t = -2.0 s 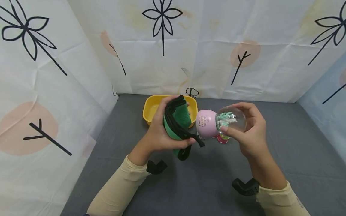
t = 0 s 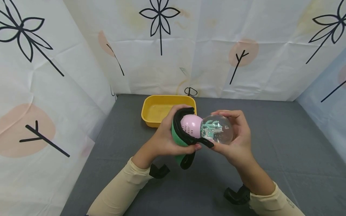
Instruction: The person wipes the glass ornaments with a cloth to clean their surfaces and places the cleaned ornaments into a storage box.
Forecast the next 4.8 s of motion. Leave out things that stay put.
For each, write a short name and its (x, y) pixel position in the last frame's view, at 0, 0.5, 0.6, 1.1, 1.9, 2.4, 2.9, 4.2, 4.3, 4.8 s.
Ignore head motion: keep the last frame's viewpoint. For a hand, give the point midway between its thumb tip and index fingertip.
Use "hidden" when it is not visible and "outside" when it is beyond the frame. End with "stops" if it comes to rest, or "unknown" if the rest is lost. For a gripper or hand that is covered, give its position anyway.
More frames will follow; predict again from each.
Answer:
large snow globe with pale pink base: (206, 128) (206, 127) (208, 127) (205, 125) (202, 123) (200, 123) (200, 124) (207, 120) stops
left hand: (194, 129) (194, 129) (195, 128) (191, 124) (188, 118) (188, 115) (180, 110) (191, 121) stops
right hand: (212, 128) (214, 123) (214, 121) (212, 121) (208, 128) (206, 130) (204, 128) (212, 123) stops

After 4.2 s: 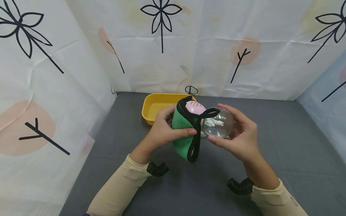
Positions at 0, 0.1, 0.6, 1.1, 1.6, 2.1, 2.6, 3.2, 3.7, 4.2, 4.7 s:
green cloth with black trim: (185, 130) (185, 129) (185, 128) (186, 128) (185, 124) (184, 123) (182, 122) (185, 122) (183, 121) (181, 120) (185, 119)
left hand: (193, 120) (193, 120) (195, 120) (196, 121) (190, 116) (188, 114) (187, 113) (192, 114) (189, 110) (187, 109) (191, 111)
right hand: (214, 122) (214, 122) (213, 124) (213, 123) (209, 126) (206, 127) (211, 122) (211, 119) (207, 127) (209, 123) (209, 119)

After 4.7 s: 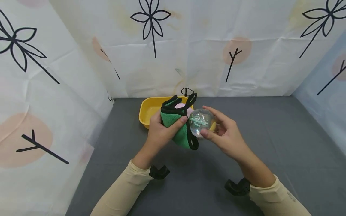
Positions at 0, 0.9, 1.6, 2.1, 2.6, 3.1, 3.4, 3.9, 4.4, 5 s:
green cloth with black trim: (177, 121) (177, 125) (174, 121) (176, 123) (173, 119) (165, 115) (163, 114) (159, 112) (138, 106) (110, 100)
large snow globe with pale pink base: (197, 120) (196, 125) (196, 122) (199, 123) (199, 119) (202, 114) (202, 112) (198, 110) (188, 111) (167, 108)
left hand: (183, 112) (184, 115) (179, 112) (181, 112) (176, 109) (166, 103) (162, 102) (159, 100) (137, 93) (108, 87)
right hand: (201, 120) (196, 134) (198, 126) (198, 130) (203, 126) (210, 120) (209, 116) (202, 111) (193, 110) (169, 105)

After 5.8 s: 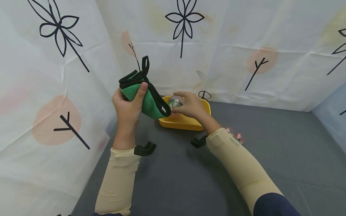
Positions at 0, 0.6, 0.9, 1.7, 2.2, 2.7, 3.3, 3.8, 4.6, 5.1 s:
green cloth with black trim: (143, 94) (146, 94) (147, 94) (153, 97) (158, 99) (163, 101) (169, 103) (180, 109) (186, 114) (186, 114)
left hand: (141, 80) (143, 80) (146, 80) (153, 82) (157, 84) (163, 87) (169, 91) (181, 96) (187, 100) (188, 100)
right hand: (170, 102) (167, 101) (167, 101) (195, 101) (221, 113) (234, 127) (242, 137) (242, 141) (238, 144) (238, 144)

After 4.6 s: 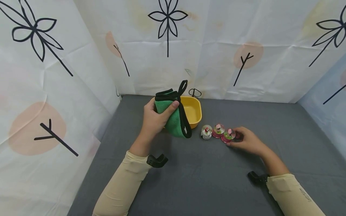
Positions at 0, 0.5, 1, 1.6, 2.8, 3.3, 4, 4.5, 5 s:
green cloth with black trim: (173, 113) (173, 113) (175, 114) (178, 116) (186, 122) (189, 126) stops
small snow globe with bright pink base: (228, 136) (229, 136) (230, 136) (235, 135) (224, 124) (213, 122) (204, 118) (202, 118) (201, 118)
left hand: (174, 99) (174, 99) (176, 100) (180, 103) (189, 112) (193, 114) stops
right hand: (229, 139) (228, 140) (230, 140) (235, 140) (227, 128) (215, 126) (206, 121) stops

